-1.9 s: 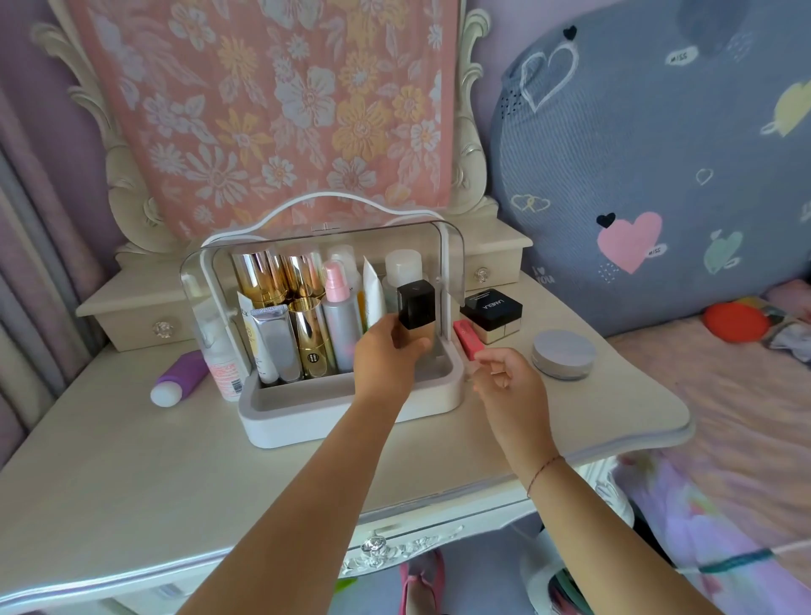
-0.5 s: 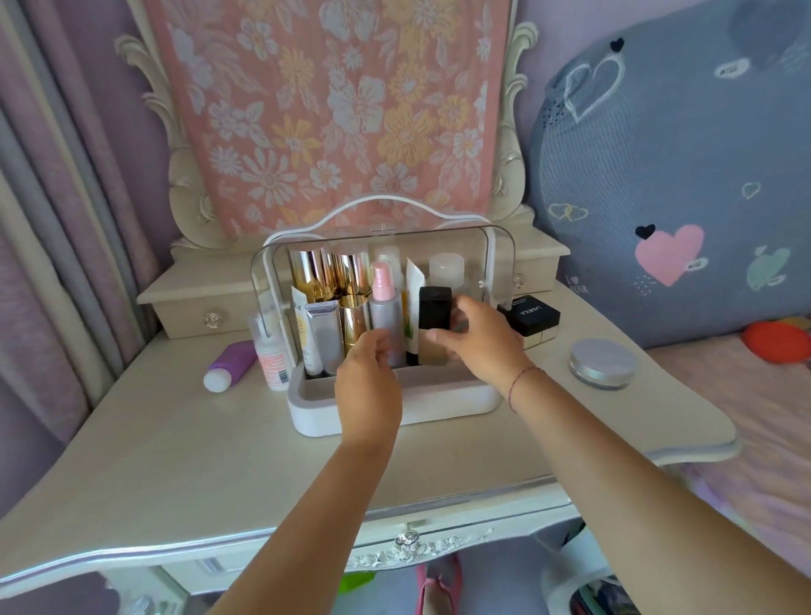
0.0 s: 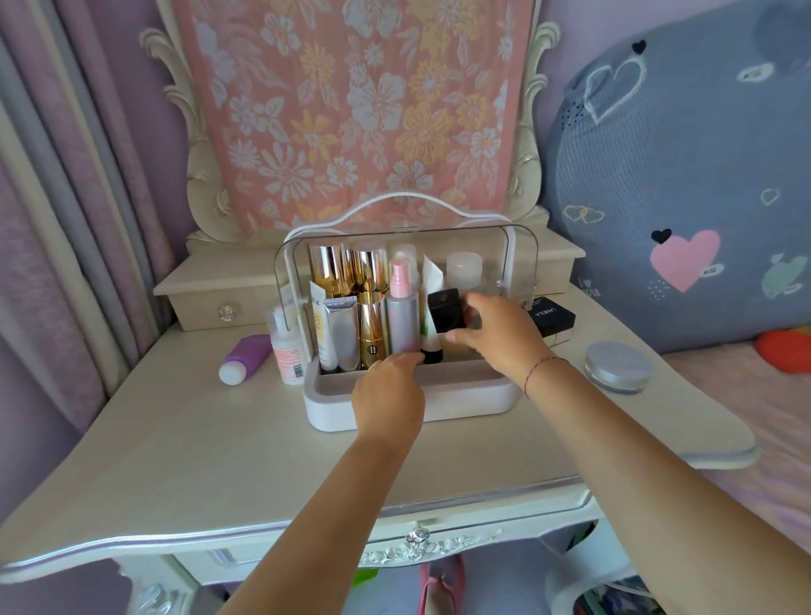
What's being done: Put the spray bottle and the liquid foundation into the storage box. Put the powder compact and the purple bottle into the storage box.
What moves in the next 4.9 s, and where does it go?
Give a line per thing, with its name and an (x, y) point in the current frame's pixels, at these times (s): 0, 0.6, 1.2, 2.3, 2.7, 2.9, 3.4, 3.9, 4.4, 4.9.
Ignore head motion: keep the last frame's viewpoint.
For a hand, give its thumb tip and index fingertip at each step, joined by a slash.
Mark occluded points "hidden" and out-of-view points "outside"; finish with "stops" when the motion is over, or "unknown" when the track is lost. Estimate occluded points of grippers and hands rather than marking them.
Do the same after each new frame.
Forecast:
foundation bottle with black cap: (449, 322) (462, 328) (474, 311) stops
round powder compact: (617, 366) (617, 366) (589, 362) (446, 325) (442, 342) (442, 341) (440, 340) (441, 337) (430, 336) (435, 333)
left hand: (396, 373)/(420, 343) (429, 370)/(447, 338) (437, 367)/(455, 349) (428, 332)/(432, 316) (407, 348)/(416, 332) (405, 347)/(414, 335) (409, 347)/(413, 335) (408, 343)/(415, 333) (423, 345)/(411, 320) (417, 349)/(412, 338)
right hand: (444, 329)/(453, 312) (476, 332)/(481, 324) (574, 358)/(576, 340) (415, 343)/(457, 291) (456, 342)/(461, 319) (458, 343)/(463, 325) (457, 346)/(463, 333) (455, 352)/(459, 323) (435, 306)/(445, 286) (449, 340)/(441, 302)

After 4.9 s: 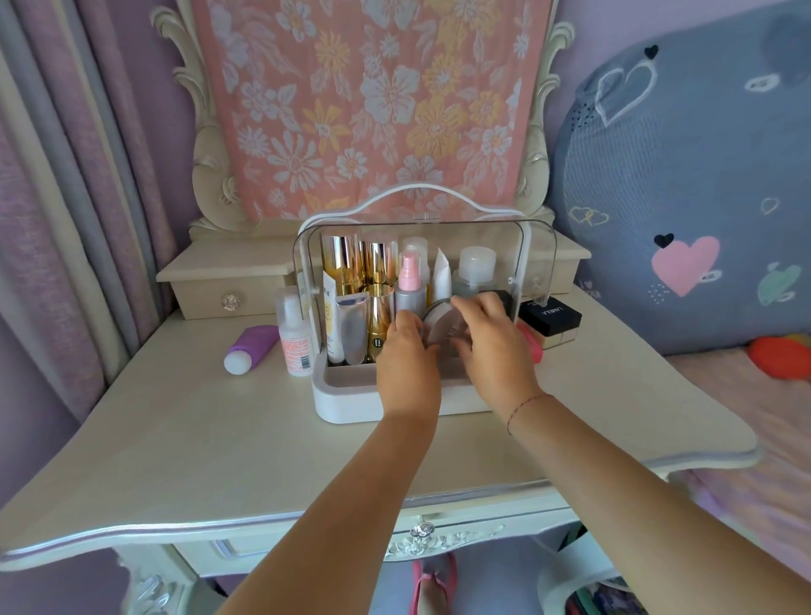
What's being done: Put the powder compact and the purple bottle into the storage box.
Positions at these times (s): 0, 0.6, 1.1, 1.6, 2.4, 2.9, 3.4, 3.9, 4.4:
foundation bottle with black cap: (502, 302) (502, 302) (502, 302) (487, 320) (485, 314) (493, 304) (493, 304) (481, 312) (474, 321)
round powder compact: (445, 328) (443, 326) (442, 328) (451, 332) (445, 342) (368, 378) (390, 390) stops
left hand: (427, 344)/(423, 332) (430, 342)/(421, 342) (428, 341)/(419, 340) (449, 336)/(424, 309) (449, 344)/(429, 321) (349, 367)/(341, 361) (374, 371)/(363, 367) stops
right hand: (460, 335)/(453, 297) (449, 332)/(456, 304) (445, 329)/(452, 300) (501, 325)/(487, 290) (483, 318)/(476, 291) (451, 318)/(462, 305) (472, 337)/(461, 337) (478, 324)/(485, 293) (463, 314)/(473, 295)

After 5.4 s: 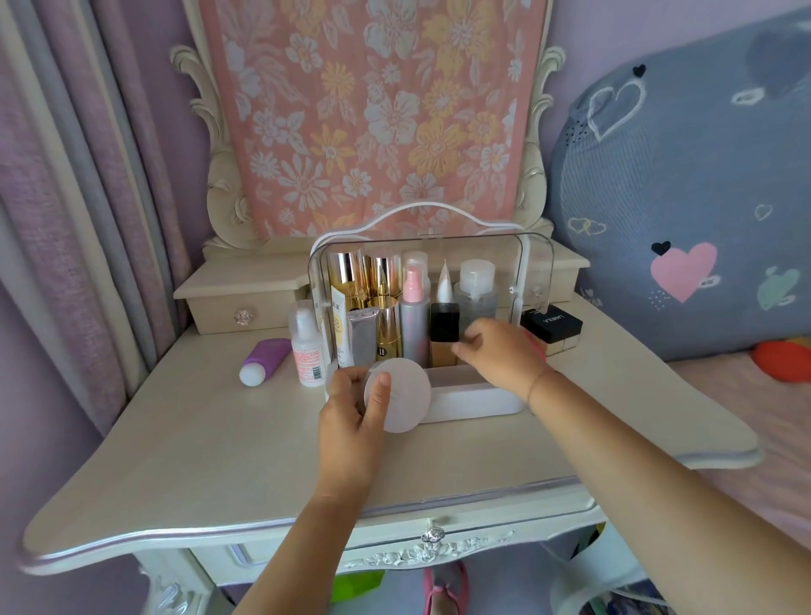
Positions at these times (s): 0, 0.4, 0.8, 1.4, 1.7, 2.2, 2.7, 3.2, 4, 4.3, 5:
round powder compact: (398, 394) (478, 330) (487, 341) (484, 341) (479, 339) (477, 342) (477, 342) (475, 343) (479, 347) stops
left hand: (383, 374)/(371, 374) (470, 327)/(452, 302) (424, 368)/(439, 309) (420, 320)/(441, 298) (427, 318)/(443, 297) (447, 314)/(448, 291) (451, 312)/(449, 293) (450, 314)/(450, 295) (435, 330)/(437, 303) (375, 388)/(352, 340) (378, 332)/(353, 279)
right hand: (454, 338)/(465, 345) (479, 330)/(476, 299) (506, 333)/(495, 317) (511, 328)/(494, 306) (500, 338)/(485, 305) (500, 351)/(484, 308) (501, 345)/(473, 307) (486, 339)/(480, 314) (480, 354)/(492, 333) (424, 358)/(422, 339) (369, 278)/(359, 234)

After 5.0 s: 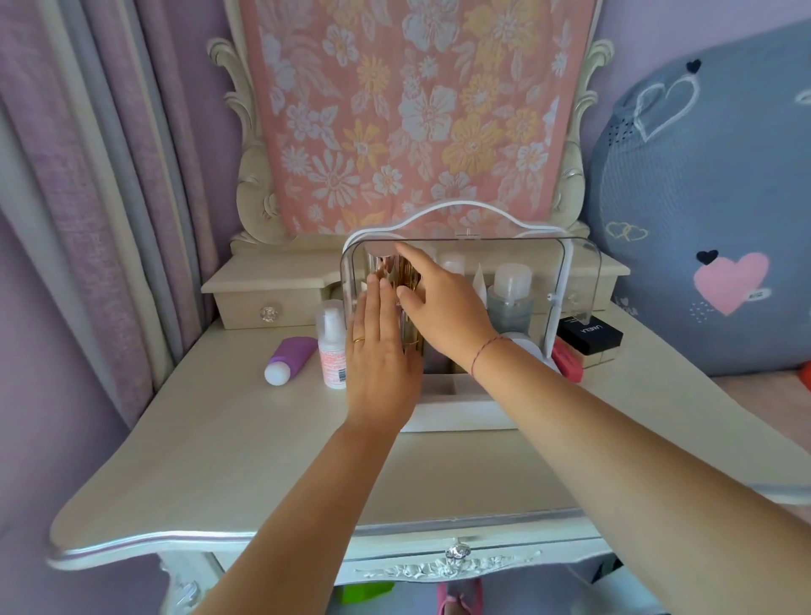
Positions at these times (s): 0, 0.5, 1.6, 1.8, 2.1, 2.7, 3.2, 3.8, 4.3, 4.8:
white spray bottle with clear cap: (333, 347) (333, 347) (327, 376) (342, 396) (394, 352) (382, 353) stops
purple bottle with white cap: (291, 359) (291, 359) (291, 359) (291, 359) (291, 359) (290, 356) (281, 364) (435, 353) (427, 356) (424, 357)
left hand: (408, 337)/(385, 281) (377, 385)/(375, 335) (349, 387)/(329, 384) (373, 415)/(354, 404) (375, 377)/(360, 360) (288, 368)/(267, 362) (251, 392)/(270, 398) (347, 400)/(338, 390) (389, 392)/(382, 384) (396, 400)/(378, 370)
right hand: (402, 280)/(393, 234) (426, 316)/(423, 266) (456, 431)/(448, 412) (373, 453)/(385, 400) (368, 386)/(392, 362) (366, 380)/(394, 373) (357, 416)/(363, 399) (422, 370)/(430, 368) (423, 373)/(437, 368) (494, 366)/(492, 361)

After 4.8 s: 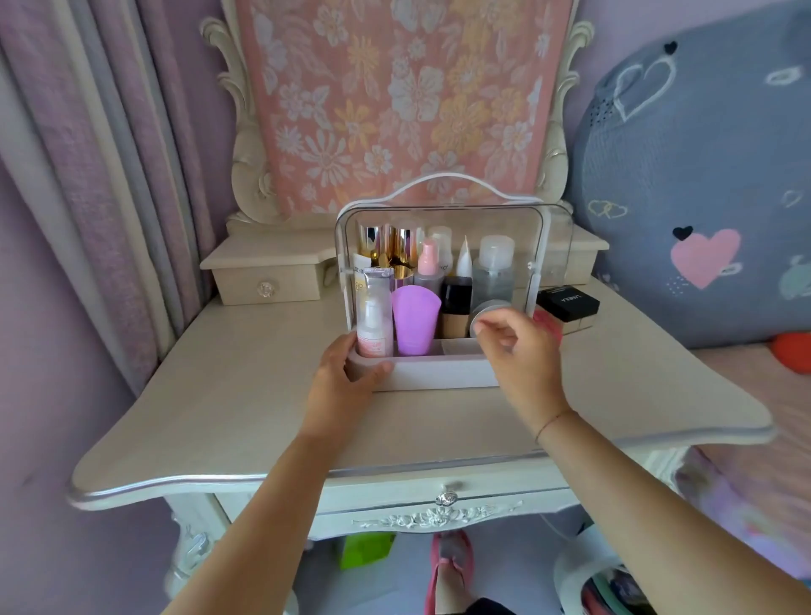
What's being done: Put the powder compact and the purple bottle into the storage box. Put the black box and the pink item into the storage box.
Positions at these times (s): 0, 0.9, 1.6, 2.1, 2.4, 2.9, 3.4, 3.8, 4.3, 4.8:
square black box: (568, 307) (580, 310) (571, 326) (510, 321) (502, 327) (501, 326) (494, 334) (499, 334) (493, 341) (493, 341)
left hand: (389, 360)/(372, 334) (394, 364)/(372, 334) (556, 330)/(542, 315) (510, 321)/(495, 298) (495, 332)/(489, 312) (498, 319)/(477, 286) (488, 312)/(476, 312) (492, 327)/(476, 310) (409, 359)/(397, 328) (401, 359)/(359, 329)
right hand: (479, 327)/(477, 322) (566, 316)/(590, 307) (570, 358)/(600, 307) (533, 335)/(531, 312) (530, 337)/(530, 311) (522, 327)/(529, 289) (516, 332)/(510, 309) (543, 327)/(537, 313) (538, 319)/(557, 340) (536, 336)/(555, 304)

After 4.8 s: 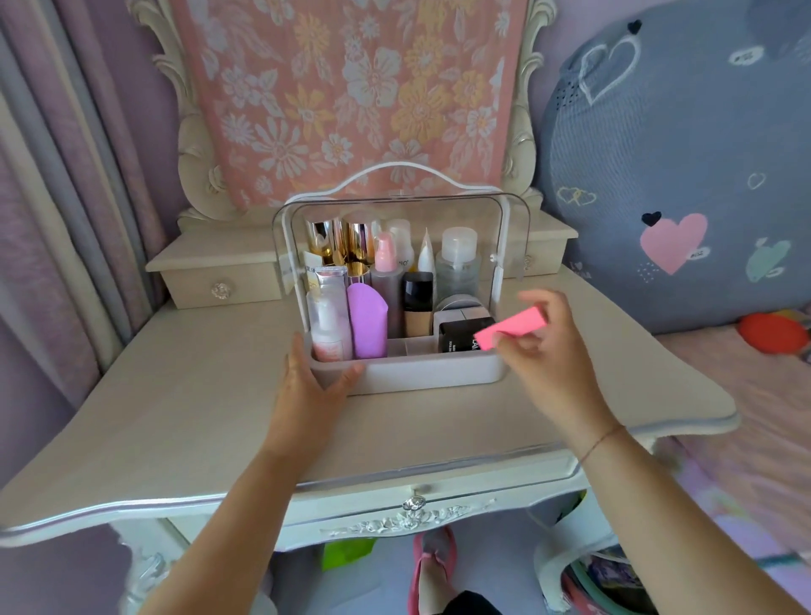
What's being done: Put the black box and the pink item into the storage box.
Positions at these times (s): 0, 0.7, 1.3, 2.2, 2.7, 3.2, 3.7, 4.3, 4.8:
pink rectangular lipstick: (511, 328) (421, 330) (426, 331) stops
slim cream cosmetic stick: hidden hidden hidden (512, 338) (536, 331) (436, 297) (408, 298) (398, 316) (396, 318)
right hand: (497, 333)/(514, 300) (412, 323)/(407, 304) (404, 327)/(425, 316) (503, 322)/(519, 345) (532, 343)/(525, 343) (430, 316)/(424, 300) (400, 305)/(404, 297) (403, 309)/(412, 319) (398, 300)/(399, 295)

